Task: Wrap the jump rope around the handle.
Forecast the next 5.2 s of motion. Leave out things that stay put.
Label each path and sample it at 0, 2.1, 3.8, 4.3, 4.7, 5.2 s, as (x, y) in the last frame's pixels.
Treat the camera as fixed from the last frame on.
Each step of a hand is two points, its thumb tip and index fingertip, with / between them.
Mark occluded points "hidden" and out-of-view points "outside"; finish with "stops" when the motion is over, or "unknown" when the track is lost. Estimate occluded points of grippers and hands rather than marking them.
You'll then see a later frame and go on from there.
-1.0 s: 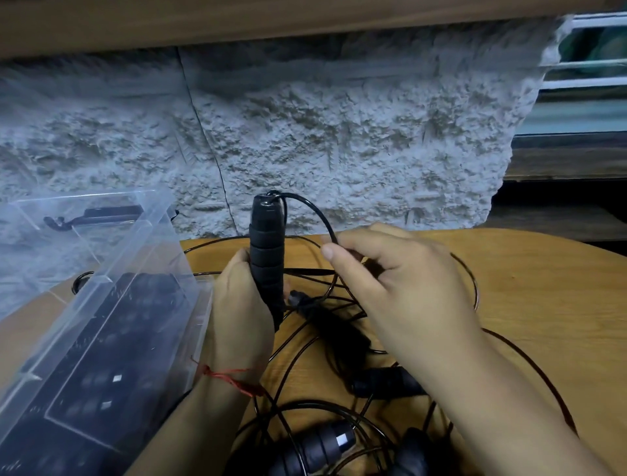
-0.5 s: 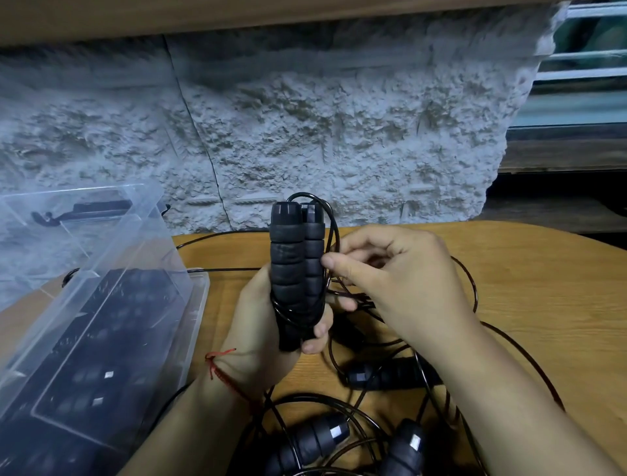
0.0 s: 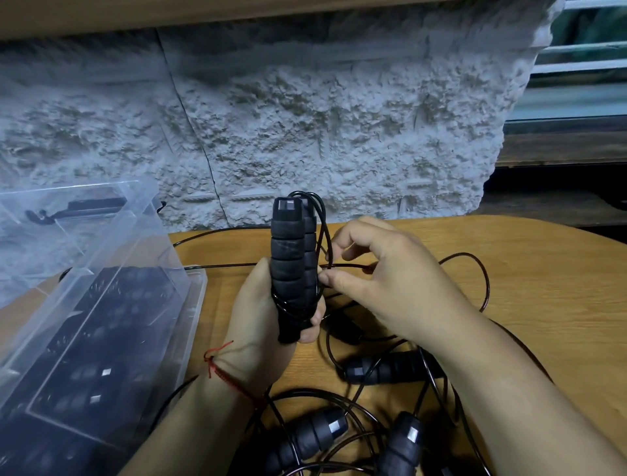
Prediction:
black jump rope with foam handles: (295, 268) (290, 263) (247, 271) (263, 271) (277, 269) (306, 271)
left hand: (285, 254)/(329, 276) (266, 258)/(277, 256) (233, 267)/(273, 266) unknown
right hand: (323, 276)/(341, 265) (315, 260)/(328, 273) (285, 308)/(301, 323) (302, 315)/(330, 340) (294, 306)/(315, 328) (302, 296)/(326, 302)

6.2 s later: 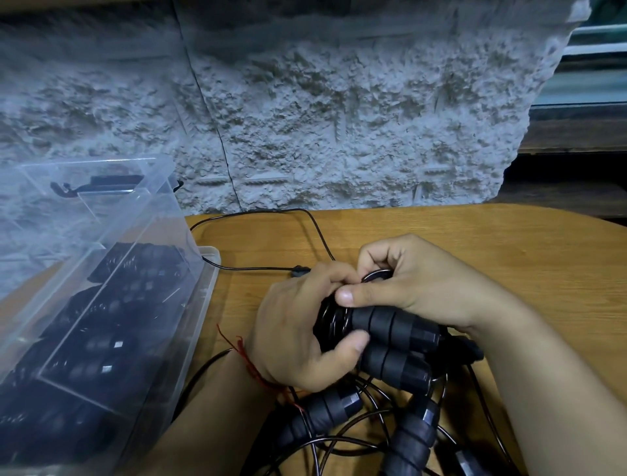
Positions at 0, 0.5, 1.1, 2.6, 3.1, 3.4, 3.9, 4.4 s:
black jump rope with foam handles: (364, 332) (363, 301) (241, 229) (353, 286) (379, 325) (336, 291) (273, 243) (240, 231)
left hand: (367, 323)/(357, 279) (384, 327)/(348, 241) (242, 230)/(251, 225) (362, 297)/(350, 257) (381, 343)/(370, 288) unknown
right hand: (340, 299)/(362, 295) (347, 267)/(365, 271) (346, 255)/(379, 274) (338, 270)/(351, 276) (365, 283)/(401, 287) unknown

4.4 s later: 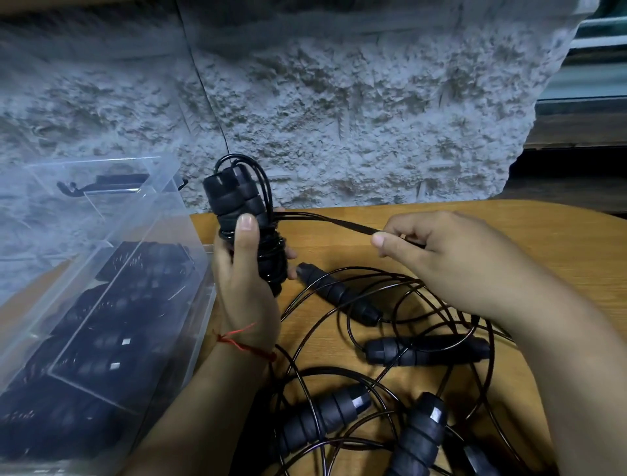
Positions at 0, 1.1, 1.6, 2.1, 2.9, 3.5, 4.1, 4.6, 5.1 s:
black jump rope with foam handles: (247, 228) (346, 279) (368, 324) (321, 263) (315, 235) (339, 236) (300, 238) (330, 252) (342, 240)
left hand: (245, 219)/(264, 215) (372, 288)/(348, 237) (396, 349)/(373, 258) (318, 267)/(321, 215) (326, 242)/(304, 206) (349, 258)/(329, 211) (320, 235)/(313, 235) (311, 254)/(335, 240) (361, 266)/(330, 242)
right hand: (378, 237)/(388, 256) (355, 273)/(368, 273) (363, 295)/(405, 286) (345, 238)/(357, 280) (343, 249)/(373, 275) (365, 230)/(384, 246) (335, 263)/(319, 260) (331, 268)/(338, 263) (360, 236)/(359, 246)

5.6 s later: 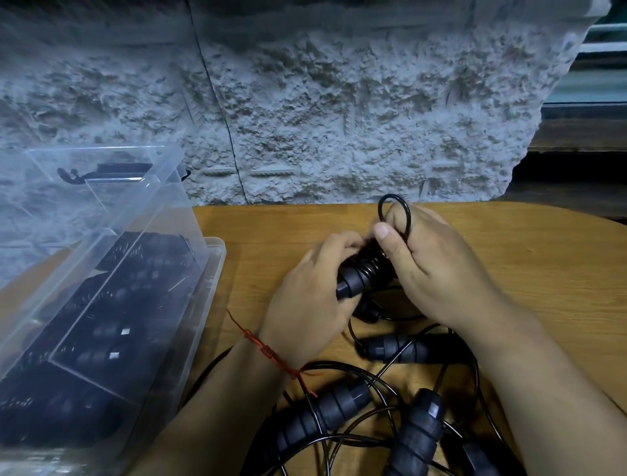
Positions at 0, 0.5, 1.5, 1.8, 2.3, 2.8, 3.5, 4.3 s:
black jump rope with foam handles: (367, 267) (385, 291) (392, 301) (394, 304) (391, 309) (389, 307) (390, 311) (378, 303)
left hand: (360, 281)/(360, 242) (365, 286)/(378, 272) (374, 284)/(385, 280) (368, 291)/(381, 291) (370, 296)/(372, 300) (374, 282)/(379, 287) (375, 292)/(390, 285) (360, 268)/(349, 274)
right hand: (381, 223)/(388, 244) (387, 239)/(384, 267) (380, 249)/(387, 271) (374, 251)/(391, 274) (367, 261)/(404, 284) (368, 258)/(407, 285) (367, 258)/(396, 289) (361, 266)/(370, 283)

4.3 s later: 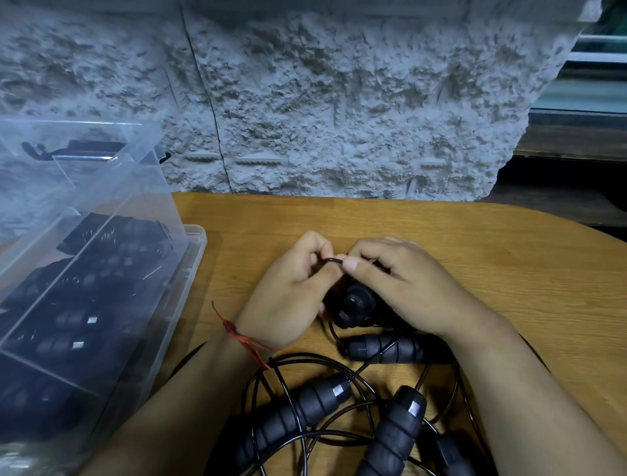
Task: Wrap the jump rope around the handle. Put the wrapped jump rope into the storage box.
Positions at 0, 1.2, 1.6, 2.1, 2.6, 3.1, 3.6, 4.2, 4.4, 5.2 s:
black jump rope with foam handles: (360, 297) (359, 270) (351, 234) (181, 145) hidden outside (18, 223) (24, 231) (42, 233) (42, 233)
left hand: (343, 261)/(332, 268) (297, 232)/(300, 232) (318, 199)/(362, 245) (161, 129)/(194, 106) unknown
right hand: (345, 259)/(353, 277) (334, 299)/(340, 238) (324, 269)/(335, 214) (275, 270)/(290, 114) unknown

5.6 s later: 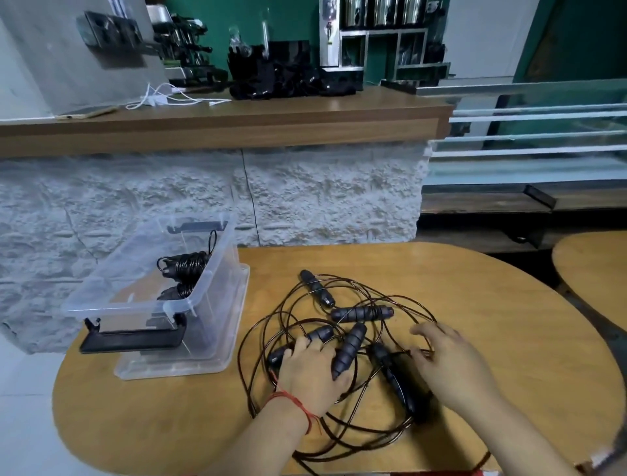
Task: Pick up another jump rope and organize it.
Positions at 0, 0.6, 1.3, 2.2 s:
left hand: (350, 366)/(333, 352) (345, 371)/(332, 363) (327, 347)/(326, 347) (294, 310)/(297, 310)
right hand: (411, 345)/(409, 329) (427, 378)/(421, 372) stops

